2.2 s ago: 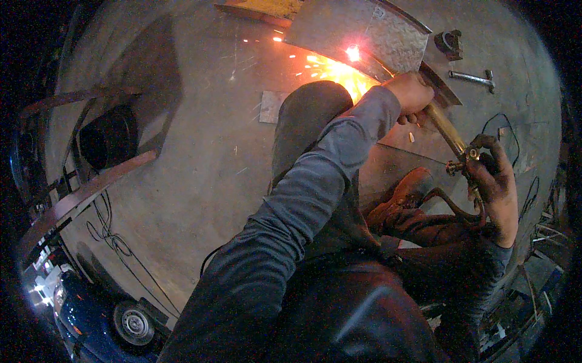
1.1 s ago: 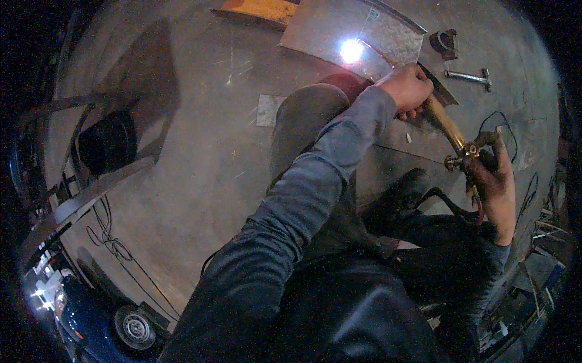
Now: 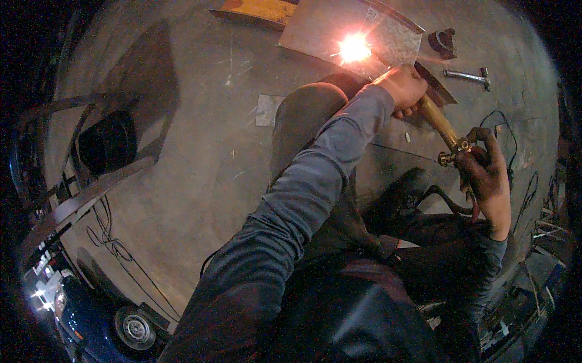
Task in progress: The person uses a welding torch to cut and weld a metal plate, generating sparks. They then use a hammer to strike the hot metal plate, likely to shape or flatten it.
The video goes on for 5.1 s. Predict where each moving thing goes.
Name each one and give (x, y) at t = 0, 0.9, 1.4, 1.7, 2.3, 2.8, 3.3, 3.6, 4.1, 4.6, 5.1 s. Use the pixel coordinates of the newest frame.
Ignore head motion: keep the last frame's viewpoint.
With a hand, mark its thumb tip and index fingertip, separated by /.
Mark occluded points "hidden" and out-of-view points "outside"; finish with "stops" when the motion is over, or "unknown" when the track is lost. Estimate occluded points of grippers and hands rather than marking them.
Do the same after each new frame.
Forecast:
brass gas torch: (434, 114) (435, 116) (434, 116) (432, 116) (440, 107) (539, 74) (559, 108) (561, 119) (564, 214) (552, 244) (553, 246)
rusty steel tread plate: (351, 35) (351, 35) (351, 35) (351, 35) (351, 35) (351, 35) (351, 35) (340, 41) (340, 40) (328, 36) (341, 49)
left hand: (422, 86)/(419, 89) (424, 82)/(421, 96) (422, 88)/(420, 100) (421, 89)/(415, 94) (414, 77)/(413, 72) (413, 103)/(415, 95) (294, 31)/(297, 24) (254, 64)/(261, 50) (267, 66)/(273, 54) (264, 55)/(264, 52) (292, 89)/(292, 82)
right hand: (464, 153)/(470, 128) (465, 154)/(466, 132) (466, 153)/(467, 134) (460, 154)/(465, 140) (453, 152)/(460, 120) (550, 120)/(540, 98) (562, 136)/(552, 120) (562, 153)/(551, 142) (553, 247)/(548, 233) (536, 276)/(533, 262) (540, 276)/(538, 260)

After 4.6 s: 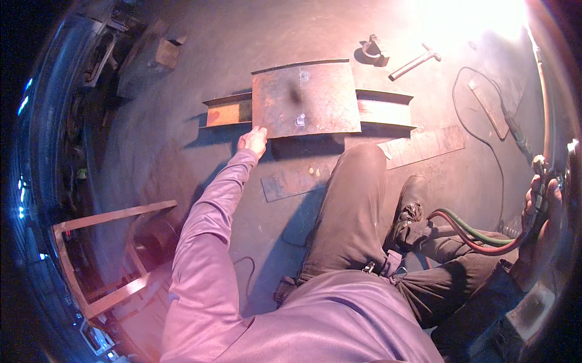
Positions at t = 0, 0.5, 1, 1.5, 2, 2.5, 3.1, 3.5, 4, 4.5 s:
brass gas torch: (549, 136) (546, 136) (552, 136) (549, 137) (547, 129) (546, 126) (545, 127) (520, 142) (543, 127) (508, 122)
rusty steel tread plate: (305, 98) (313, 106) (326, 68) (290, 57) (270, 65) (297, 92) (296, 102) (284, 100) (278, 105) (295, 107)
left hand: (263, 136)/(263, 133) (285, 154)/(283, 150) (281, 79)/(272, 77) (254, 29)/(242, 32) (230, 64)/(218, 73) (275, 129)/(274, 134) (262, 144)/(259, 144) (250, 139)/(250, 142) (246, 140)/(244, 148) (262, 147)/(262, 158)
right hand: (552, 183)/(543, 173) (552, 177)/(542, 166) (558, 175)/(547, 163) (553, 170)/(537, 163) (554, 167)/(539, 163) (554, 166)/(541, 156) (550, 166)/(535, 161) (542, 136)/(528, 126) (533, 166)/(526, 139) (513, 155)/(508, 134)

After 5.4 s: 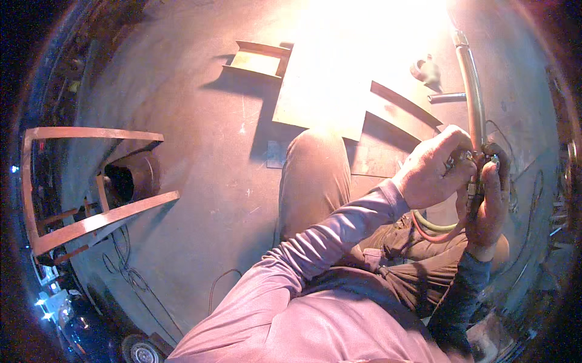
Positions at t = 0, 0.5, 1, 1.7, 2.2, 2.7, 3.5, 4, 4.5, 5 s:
brass gas torch: (476, 109) (471, 107) (472, 108) (467, 104) (464, 104) (464, 106) (466, 106) (466, 106) (468, 108) (465, 101)
right hand: (478, 169)/(484, 157) (495, 169)/(489, 151) (495, 168)/(487, 152) (488, 166)/(485, 152) (487, 163)/(480, 152) stops

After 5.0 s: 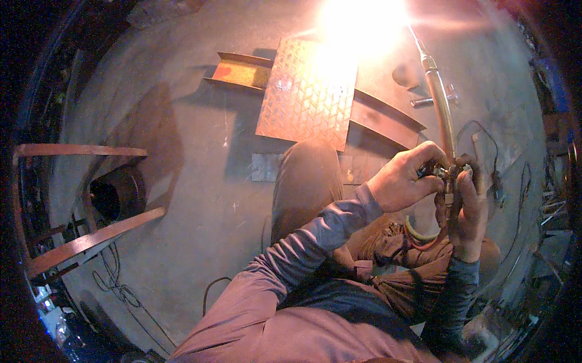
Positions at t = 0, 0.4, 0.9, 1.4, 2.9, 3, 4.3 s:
brass gas torch: (443, 113) (443, 113) (441, 116) (432, 116) (429, 120) (430, 121) (382, 164)
left hand: (439, 184)/(443, 166) (441, 187)/(446, 167) (439, 186)/(441, 169) (438, 186)/(437, 170) (434, 192)/(436, 175) (433, 192)/(436, 174) (388, 138)/(380, 130)
right hand: (465, 171)/(459, 161) (463, 174)/(458, 163) (461, 167)/(457, 159) (457, 169)/(451, 162) (452, 177)/(447, 168) (452, 176)/(447, 168) (390, 192)/(390, 184)

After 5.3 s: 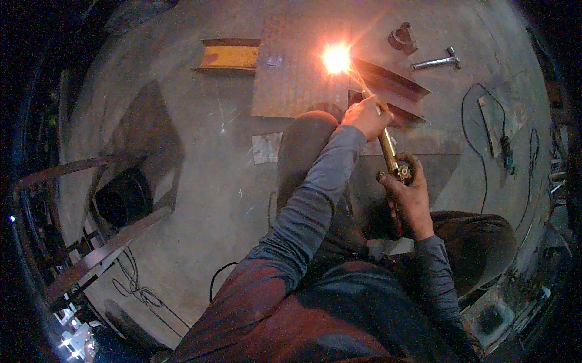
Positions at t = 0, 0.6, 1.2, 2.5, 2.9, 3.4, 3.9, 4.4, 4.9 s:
brass gas torch: (387, 145) (387, 144) (386, 144) (388, 144) (390, 128) (392, 131) (388, 144) stops
left hand: (393, 116)/(384, 112) (393, 116)/(383, 110) (392, 116)/(384, 111) (393, 117)/(385, 111) (391, 140)/(382, 130) (399, 175)/(400, 170) (396, 124)/(381, 99) (392, 125)/(385, 113) (390, 125)/(382, 113)
right hand: (383, 177)/(399, 160) (384, 176)/(399, 158) (384, 176)/(398, 158) (399, 175)/(403, 165) (405, 173)/(409, 161) (408, 172)/(411, 161) (401, 174)/(407, 162) (397, 175)/(406, 163) (394, 176)/(404, 163)

